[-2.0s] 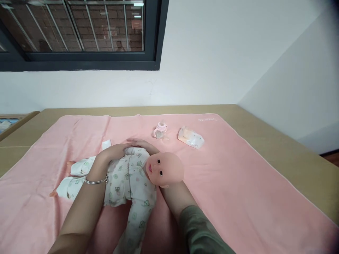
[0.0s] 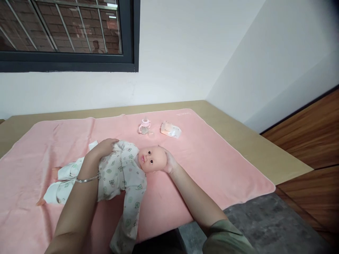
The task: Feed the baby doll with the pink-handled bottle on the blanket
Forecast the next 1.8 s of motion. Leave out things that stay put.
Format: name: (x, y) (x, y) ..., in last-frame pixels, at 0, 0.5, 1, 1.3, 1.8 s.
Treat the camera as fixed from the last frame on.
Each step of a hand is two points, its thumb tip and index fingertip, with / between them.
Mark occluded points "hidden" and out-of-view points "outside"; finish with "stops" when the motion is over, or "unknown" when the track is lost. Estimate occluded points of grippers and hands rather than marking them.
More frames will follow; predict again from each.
left hand: (112, 150)/(120, 143) (116, 149)/(124, 142) (100, 162)/(102, 158) (97, 162)/(97, 159) (95, 164)/(96, 161)
right hand: (155, 146)/(144, 151) (156, 148)/(146, 151) (160, 148)/(154, 150) (160, 148)/(156, 149) (160, 149)/(155, 148)

